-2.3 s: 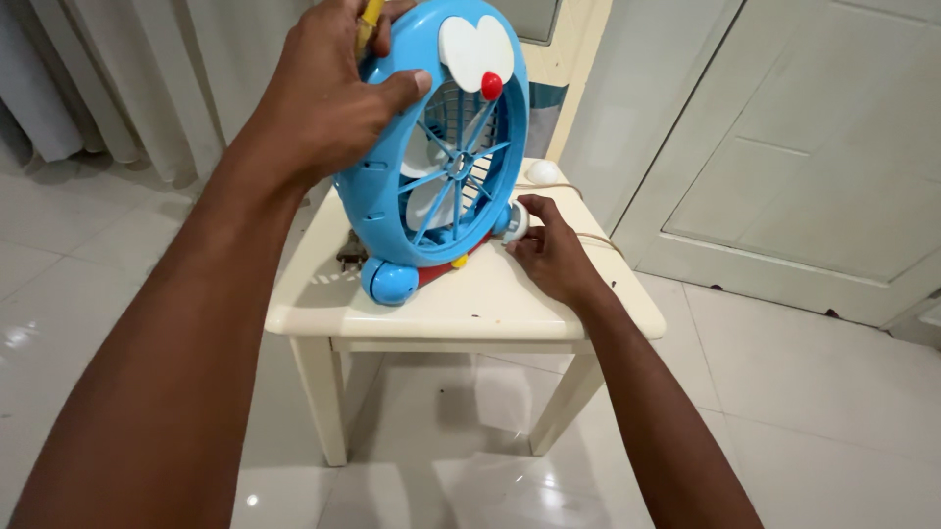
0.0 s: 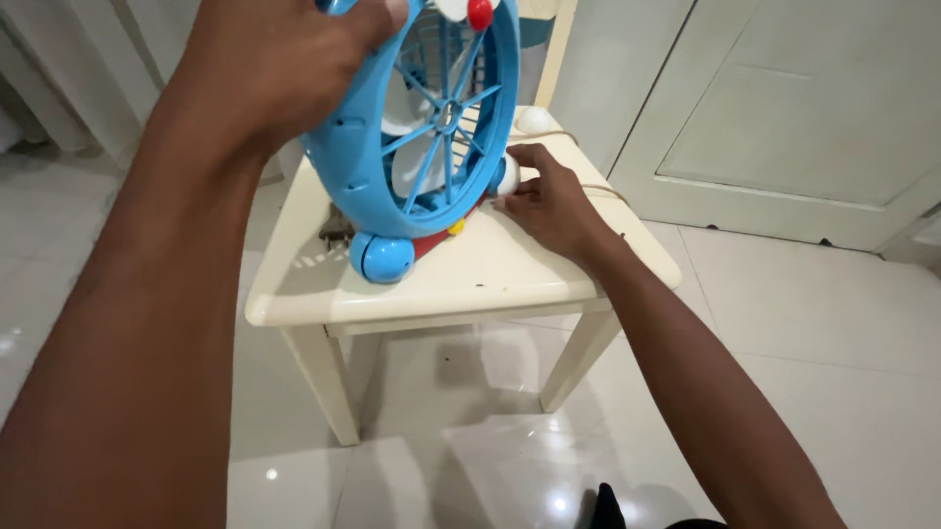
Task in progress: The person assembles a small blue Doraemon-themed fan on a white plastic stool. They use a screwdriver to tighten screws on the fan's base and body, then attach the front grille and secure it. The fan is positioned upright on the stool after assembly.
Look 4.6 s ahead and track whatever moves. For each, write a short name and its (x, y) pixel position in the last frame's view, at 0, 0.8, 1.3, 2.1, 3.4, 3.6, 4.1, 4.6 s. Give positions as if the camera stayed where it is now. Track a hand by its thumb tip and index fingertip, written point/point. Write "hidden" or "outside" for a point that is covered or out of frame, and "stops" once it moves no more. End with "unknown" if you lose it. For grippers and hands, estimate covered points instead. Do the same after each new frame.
blue Doraemon fan: hidden (435, 89) (440, 97) (445, 104) (450, 105) (434, 105) (467, 133) (434, 124)
right hand: (499, 202)/(504, 156) (491, 196)/(504, 147) (498, 203)/(498, 141) (499, 200)/(493, 149) (489, 207)/(506, 146) (495, 191)/(512, 139) (406, 299)/(482, 208) (447, 272)/(494, 211)

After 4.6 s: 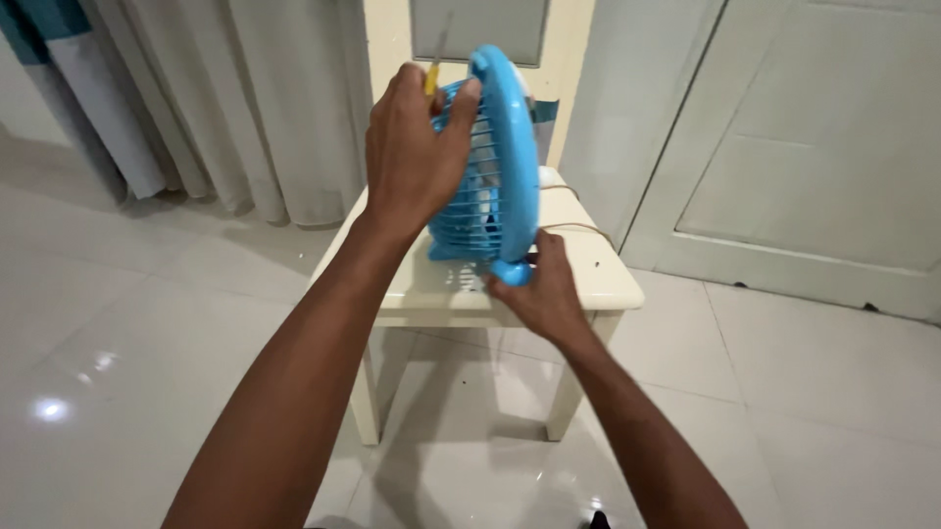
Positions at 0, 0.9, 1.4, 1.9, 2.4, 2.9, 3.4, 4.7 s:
blue Doraemon fan: (485, 169) (496, 154) (495, 149) (495, 149) (531, 138) (535, 140) (527, 138) (498, 153)
yellow screwdriver with red cap: (432, 78) (394, 209) (390, 226) (418, 264) (413, 251) (411, 254) (418, 241) (422, 234)
left hand: (474, 95)/(438, 106) (420, 204)/(412, 221) (405, 237)/(408, 234) (419, 278)/(412, 263) (424, 278)/(410, 265) (426, 277)/(407, 261) (436, 255)/(421, 259) (433, 262)/(425, 251)
right hand: (487, 279)/(524, 237) (565, 246)/(557, 209) (621, 169)/(613, 135) (394, 160)/(376, 139) (439, 200)/(432, 178) (427, 194)/(434, 198) (423, 195)/(433, 201) (440, 95)/(441, 78)

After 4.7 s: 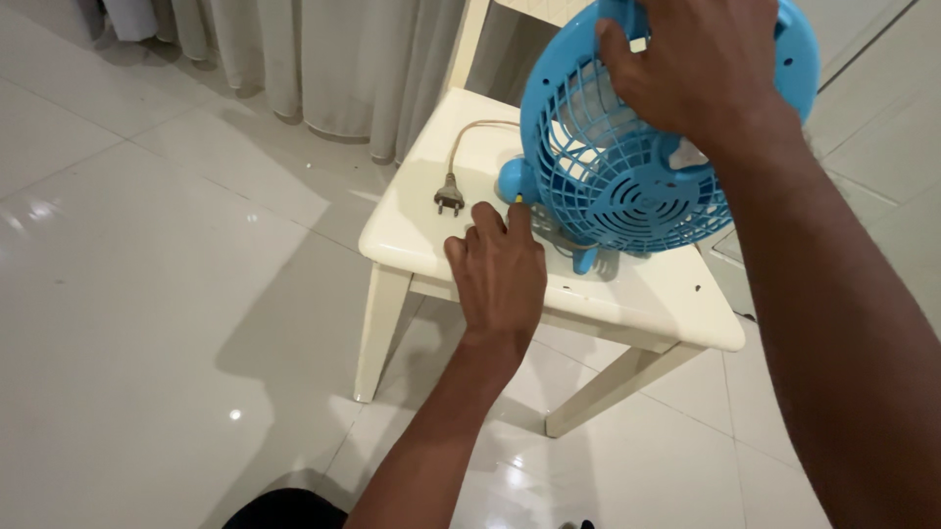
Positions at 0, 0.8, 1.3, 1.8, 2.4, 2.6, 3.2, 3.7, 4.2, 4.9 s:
blue Doraemon fan: (647, 132) (651, 135) (650, 135) (652, 134) (652, 135) (653, 134) (655, 136) (660, 151) (704, 130) (663, 132)
yellow screwdriver with red cap: (519, 203) (520, 206) (519, 205) (520, 206) (520, 207) (520, 205) (521, 209) (523, 230) (605, 143) (609, 109)
left hand: (522, 240)/(518, 225) (520, 236)/(517, 229) (527, 241)/(518, 232) (527, 242)/(522, 221) (532, 245)/(524, 225) (532, 239)/(524, 222) (534, 240)/(521, 227) (537, 244)/(519, 222) (616, 154)/(631, 122) (773, 157)/(741, 73)
right hand: (617, 35)/(628, 11) (611, 40)/(628, 17) (610, 44)/(625, 16) (613, 45)/(628, 15) (613, 48)/(626, 13) (610, 46)/(626, 17) (614, 47)/(626, 15) (614, 45)/(628, 4) (788, 70)/(828, 15) (651, 236)/(680, 202)

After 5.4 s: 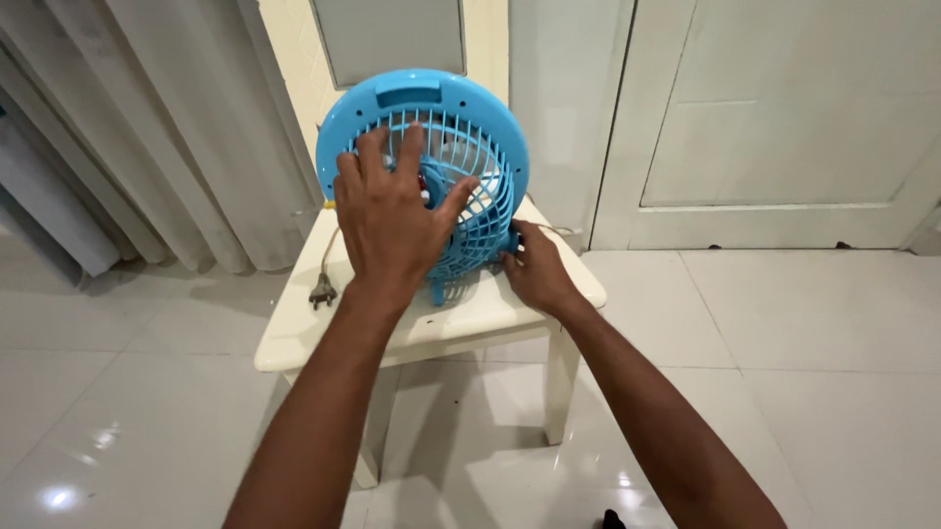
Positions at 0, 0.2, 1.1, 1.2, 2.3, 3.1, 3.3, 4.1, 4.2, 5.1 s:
blue Doraemon fan: (429, 176) (424, 174) (407, 183) (403, 186) (380, 187) (380, 187) (385, 181) (384, 181) (383, 178) (379, 190)
yellow screwdriver with red cap: (329, 204) (308, 199) (323, 174) (315, 171) (360, 297) (369, 313) stops
left hand: (474, 187)/(415, 130) (451, 195)/(398, 131) (383, 181)/(332, 124) (370, 179)/(331, 126) (389, 283)/(375, 277) (406, 307)/(397, 287) (409, 307)/(401, 291) (420, 307)/(403, 292) stops
right hand: (501, 253)/(506, 221) (497, 257)/(506, 228) (468, 288)/(477, 255) (468, 293)/(472, 261) (411, 307)/(433, 272) (428, 297)/(426, 277) (456, 271)/(452, 259) (499, 192)/(503, 174) (494, 194)/(497, 170) (475, 190)/(481, 164)

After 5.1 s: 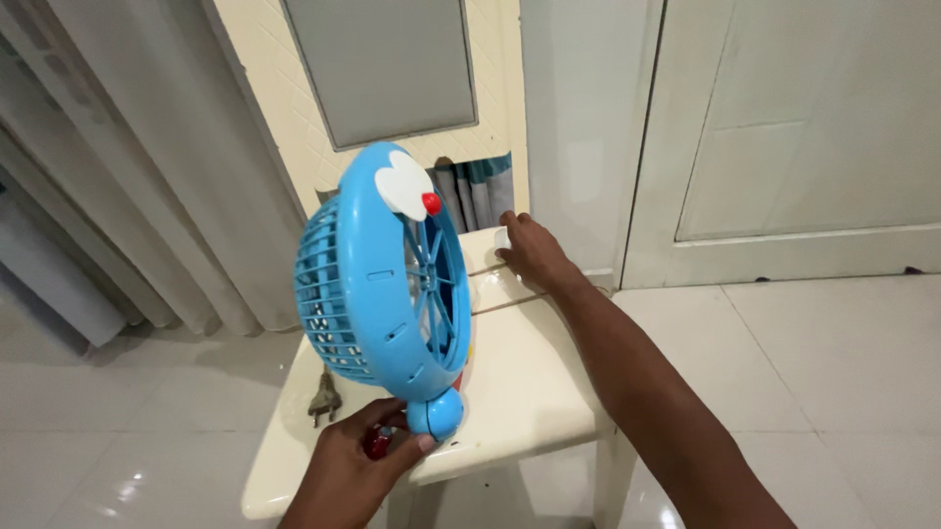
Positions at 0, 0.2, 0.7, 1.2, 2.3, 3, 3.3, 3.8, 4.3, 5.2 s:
white dome cap: (503, 240) (500, 230) (509, 259) (518, 356) (506, 404) (467, 428) (461, 425) (455, 427) (451, 430) (444, 428)
left hand: (433, 436)/(417, 406) (433, 434)/(418, 406) (431, 440)/(422, 413) (427, 444)/(418, 412) (427, 442)/(415, 412) (420, 445)/(419, 411) (418, 447)/(415, 420) (419, 446)/(415, 417) (420, 450)/(416, 419) (416, 442)/(415, 421)
right hand: (500, 255)/(506, 225) (491, 244)/(499, 206) (498, 269)/(496, 232) (508, 382)/(518, 323) (499, 413)/(502, 366) (478, 418)/(476, 376) (477, 421)/(477, 379) (468, 416)/(473, 378) (466, 406)/(471, 378) (459, 434)/(468, 385)

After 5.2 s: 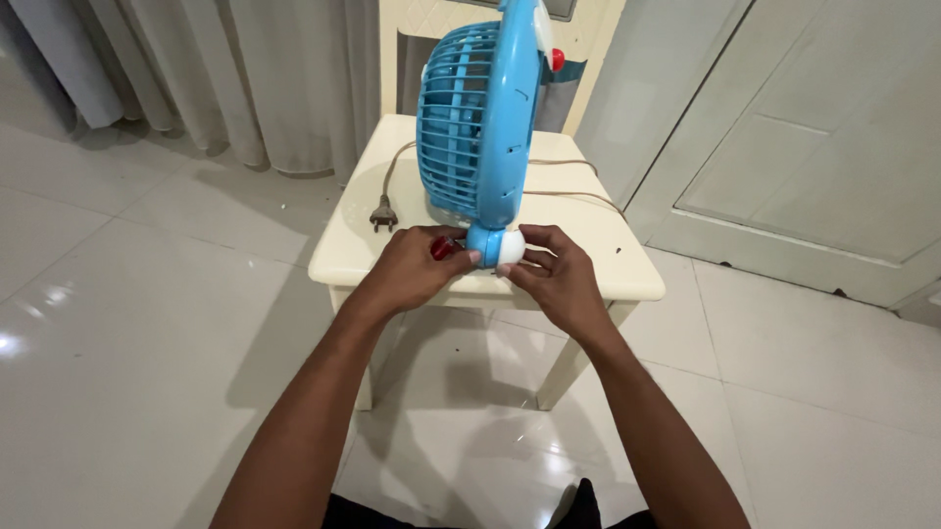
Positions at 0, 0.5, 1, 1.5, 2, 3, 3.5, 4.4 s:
blue Doraemon fan: (482, 121) (484, 116) (488, 113) (509, 122) (533, 126) (521, 127) (523, 122) (527, 136)
yellow screwdriver with red cap: (443, 247) (443, 246) (447, 246) (493, 258) (510, 265) (425, 274) (429, 225) (435, 287)
white dome cap: (512, 247) (501, 243) (503, 243) (538, 244) (571, 242) hidden hidden hidden
left hand: (477, 258)/(469, 248) (480, 252)/(473, 243) (481, 253)/(469, 259) (512, 266)/(498, 264) (526, 268)/(528, 253) (428, 188)/(439, 191) (455, 200)/(443, 188) (457, 205)/(444, 188)
right hand: (506, 266)/(518, 232) (497, 261)/(513, 232) (501, 257)/(513, 235) (526, 270)/(547, 230) (541, 260)/(572, 225) (569, 247)/(559, 207) (573, 232)/(564, 194) (648, 256)/(642, 255)

